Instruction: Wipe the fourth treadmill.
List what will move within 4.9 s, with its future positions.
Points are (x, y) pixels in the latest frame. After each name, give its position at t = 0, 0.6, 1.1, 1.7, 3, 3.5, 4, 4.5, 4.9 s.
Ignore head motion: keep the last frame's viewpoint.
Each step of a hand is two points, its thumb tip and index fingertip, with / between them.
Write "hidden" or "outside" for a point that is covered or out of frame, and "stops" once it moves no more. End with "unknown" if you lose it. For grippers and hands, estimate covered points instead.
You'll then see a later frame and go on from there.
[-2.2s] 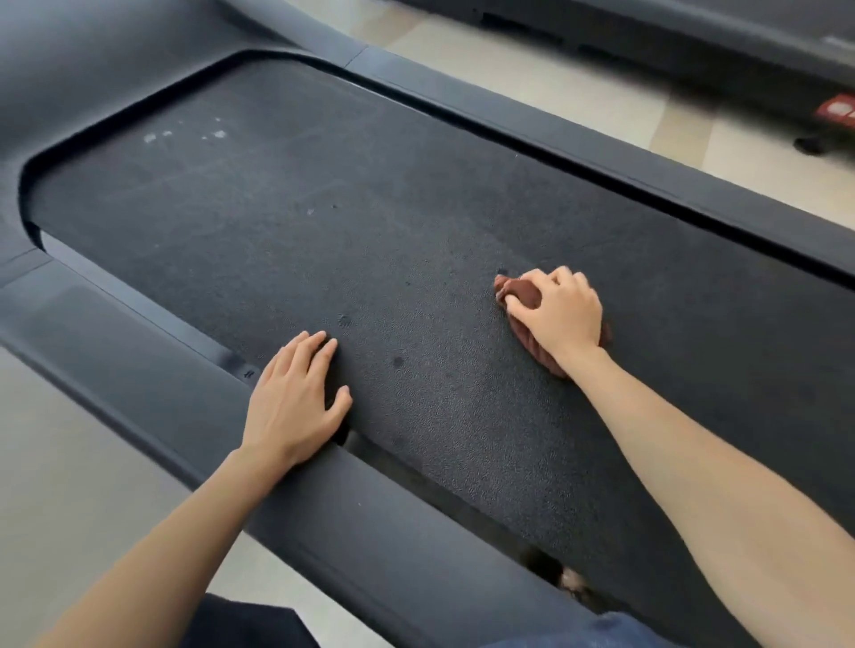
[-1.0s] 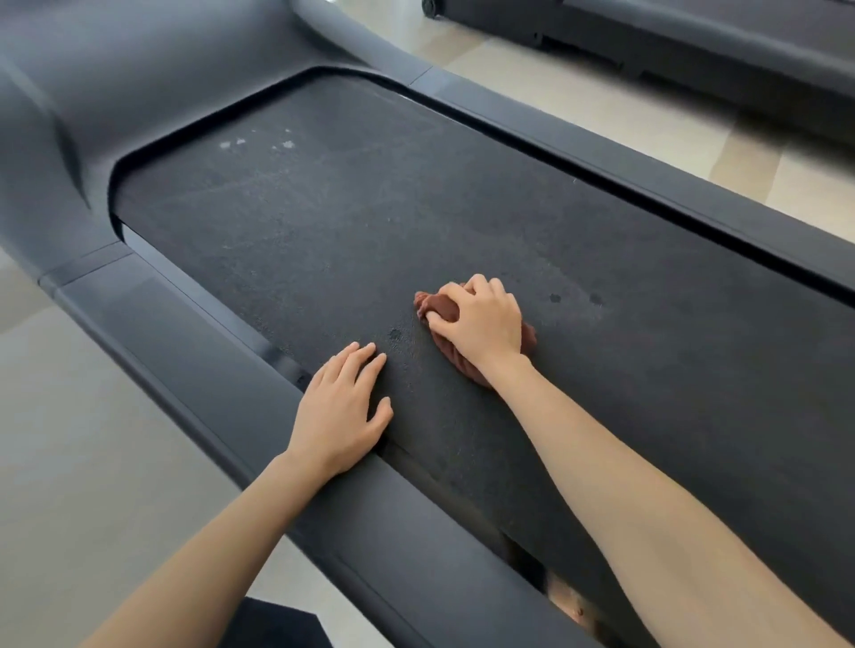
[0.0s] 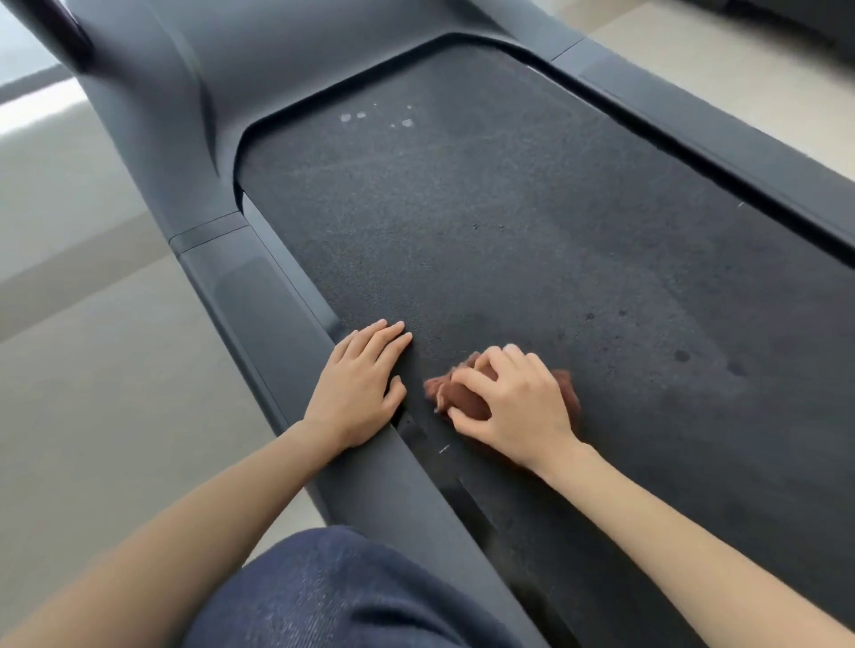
brown towel: (488, 398) (649, 376) (577, 391) (613, 286) (474, 322) (424, 291) (459, 234) (348, 228) (457, 217)
left hand: (398, 376)/(406, 333) (495, 365)/(517, 326) (507, 363)/(521, 328) (469, 344)/(484, 317) (350, 272)/(370, 246) (338, 267)/(356, 240) (314, 246)/(342, 228) (296, 205)/(315, 187) (313, 192)/(337, 176)
right hand: (454, 407)/(464, 381) (620, 351)/(638, 331) (543, 391)/(557, 375) (595, 249)/(619, 247) (447, 321)/(457, 300) (397, 282)/(412, 264) (432, 214)/(445, 202) (321, 220)/(337, 208) (439, 193)/(457, 181)

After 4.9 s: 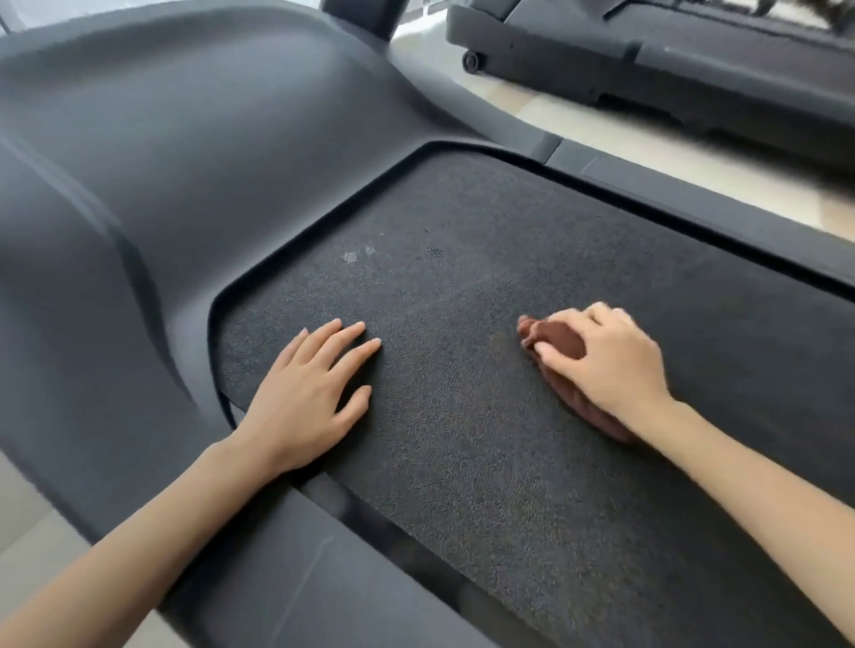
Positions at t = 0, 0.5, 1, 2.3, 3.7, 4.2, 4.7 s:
brown towel: (572, 370) (449, 474) (444, 291) (354, 259) (450, 418) (548, 460) (557, 509)
left hand: (369, 386)/(376, 344) (369, 374)/(381, 330) (263, 383)/(283, 351) (219, 337)/(231, 300) (335, 377)/(342, 350) (493, 422)/(485, 384) (490, 451)/(481, 412)
right hand: (538, 344)/(548, 321) (408, 473)/(415, 438) (410, 261)/(430, 249) (313, 228)/(336, 218) (416, 422)/(422, 376) (518, 466)/(538, 410) (534, 481)/(566, 455)

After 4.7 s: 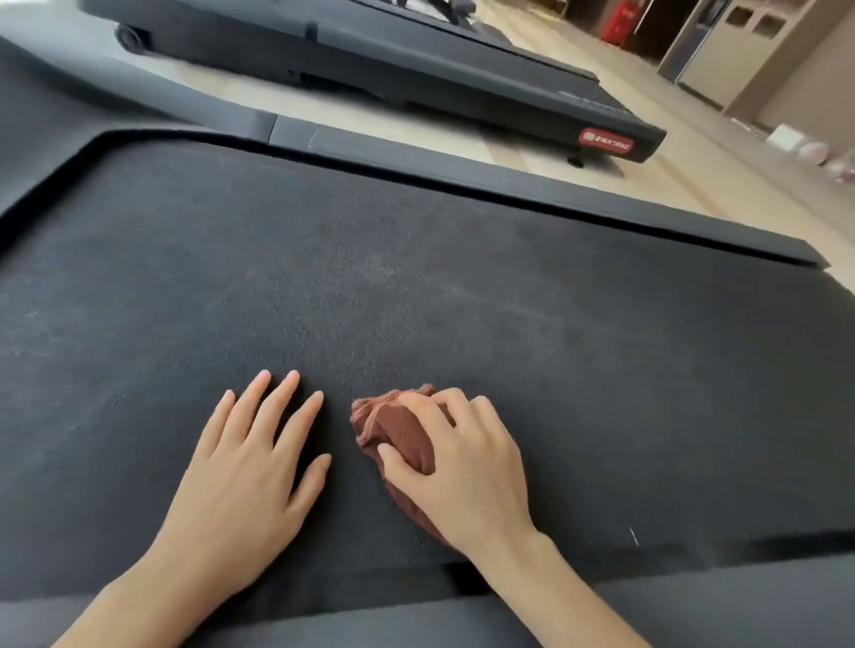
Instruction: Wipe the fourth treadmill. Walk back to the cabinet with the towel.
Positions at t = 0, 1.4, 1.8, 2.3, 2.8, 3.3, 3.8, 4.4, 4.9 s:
brown towel: (412, 454) (568, 487) (465, 551) (461, 546) outside outside outside hidden hidden
left hand: (330, 440)/(307, 410) (322, 502)/(311, 432) (323, 499)/(314, 429) (320, 491)/(314, 429) outside/(579, 601) outside outside outside unknown
right hand: (383, 442)/(400, 404) (548, 459)/(551, 429) (453, 575)/(431, 530) (438, 572)/(424, 534) outside outside outside unknown

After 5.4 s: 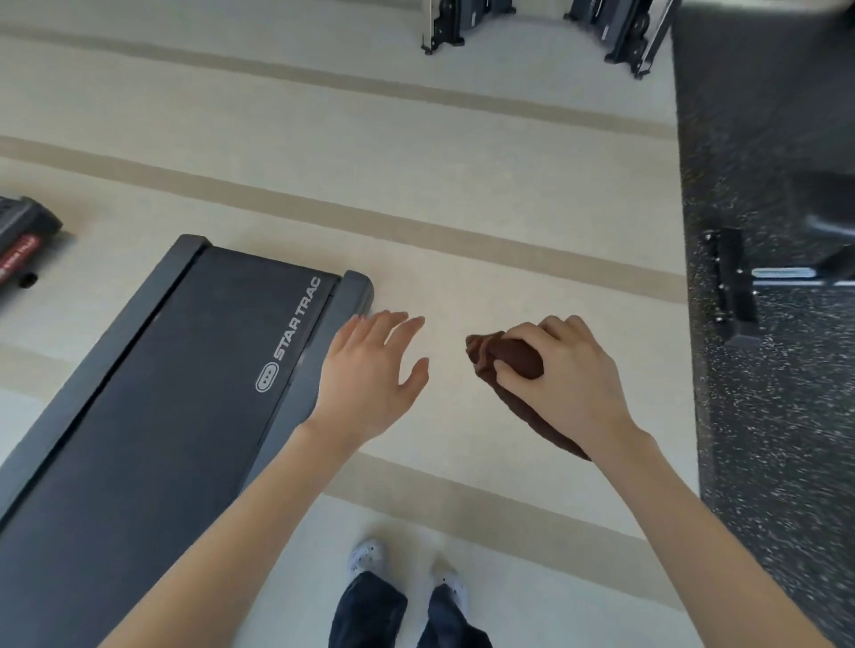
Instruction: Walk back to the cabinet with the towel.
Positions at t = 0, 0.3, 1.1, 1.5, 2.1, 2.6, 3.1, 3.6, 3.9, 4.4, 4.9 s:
brown towel: (521, 385) (506, 374) (356, 139) (385, 84) (448, 1) outside outside outside outside outside outside
left hand: (417, 358)/(414, 324) (398, 405)/(398, 359) (228, 167)/(235, 139) (271, 113)/(270, 83) (366, 17)/(359, 1) outside outside outside outside outside outside
right hand: (497, 359)/(507, 341) (476, 354)/(486, 325) (326, 114)/(339, 94) (362, 64)/(369, 50) outside outside outside outside outside outside outside

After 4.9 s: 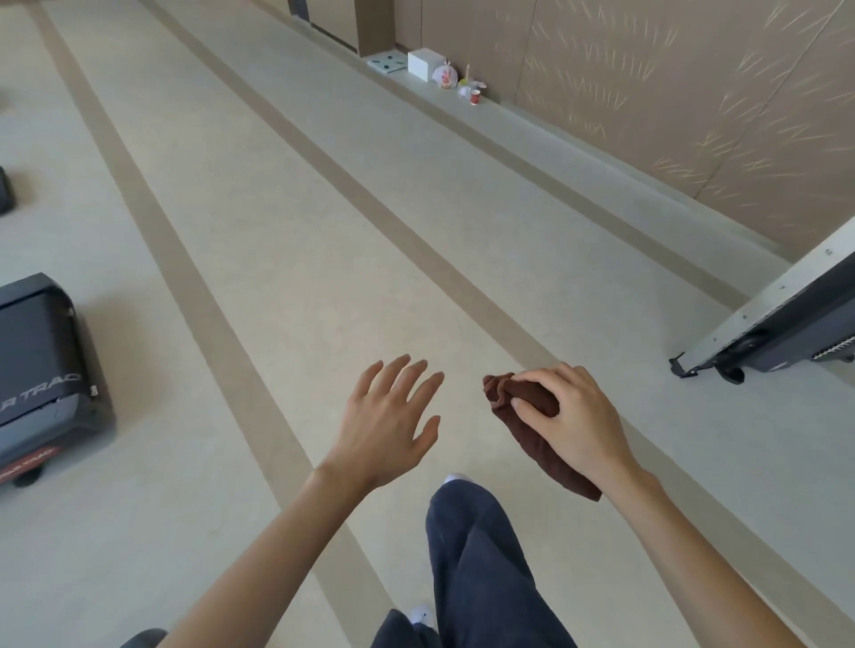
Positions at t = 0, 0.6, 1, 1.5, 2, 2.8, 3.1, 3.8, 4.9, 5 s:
brown towel: (536, 425) (512, 221) (458, 168) (400, 101) (382, 62) (336, 15) outside outside outside outside
left hand: (434, 415)/(430, 381) (440, 211)/(436, 193) (392, 172)/(391, 154) (341, 113)/(341, 98) (331, 76)/(329, 64) (293, 7)/(292, 4) outside outside outside outside
right hand: (516, 401)/(512, 384) (497, 207)/(494, 197) (445, 155)/(444, 149) (388, 90)/(390, 87) (372, 55)/(373, 51) (327, 10)/(329, 8) outside outside outside outside

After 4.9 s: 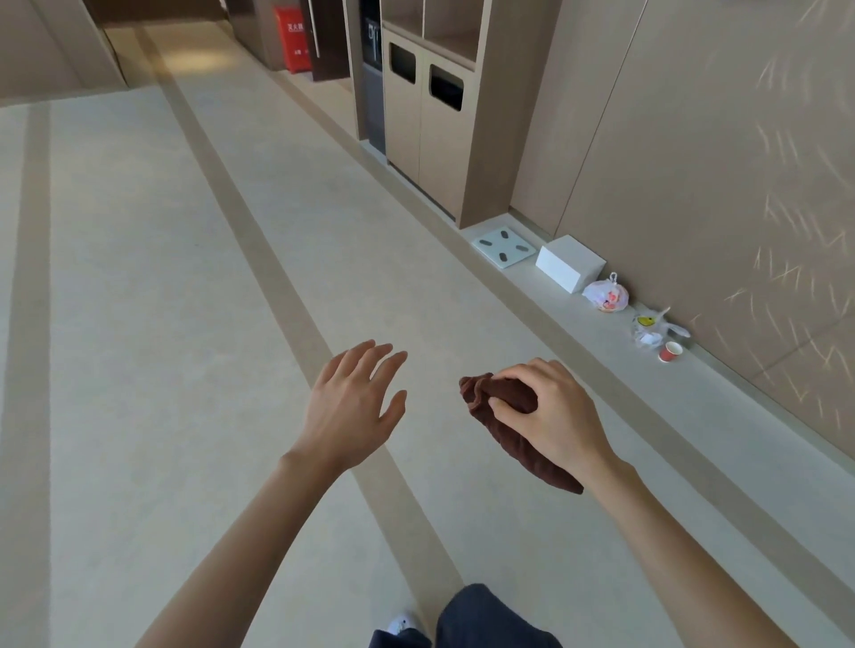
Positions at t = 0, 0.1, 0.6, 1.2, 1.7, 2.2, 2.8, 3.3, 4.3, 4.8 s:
brown towel: (514, 424) (500, 400) (472, 241) (444, 174) (407, 113) (398, 95) (401, 68) (393, 42) (433, 25) (447, 29)
left hand: (400, 392)/(397, 358) (392, 374)/(390, 347) (403, 244)/(401, 223) (394, 172)/(392, 157) (360, 116)/(361, 106) (356, 98)/(357, 89) (366, 70)/(368, 62) (368, 43)/(373, 37) (413, 28)/(419, 21) (431, 31)/(437, 25)
right hand: (493, 400)/(495, 386) (480, 378)/(482, 365) (457, 227)/(459, 220) (432, 163)/(434, 159) (398, 102)/(401, 100) (390, 87)/(393, 85) (395, 61)/(398, 60) (390, 36)/(393, 35) (431, 19)/(434, 19) (447, 23)/(450, 23)

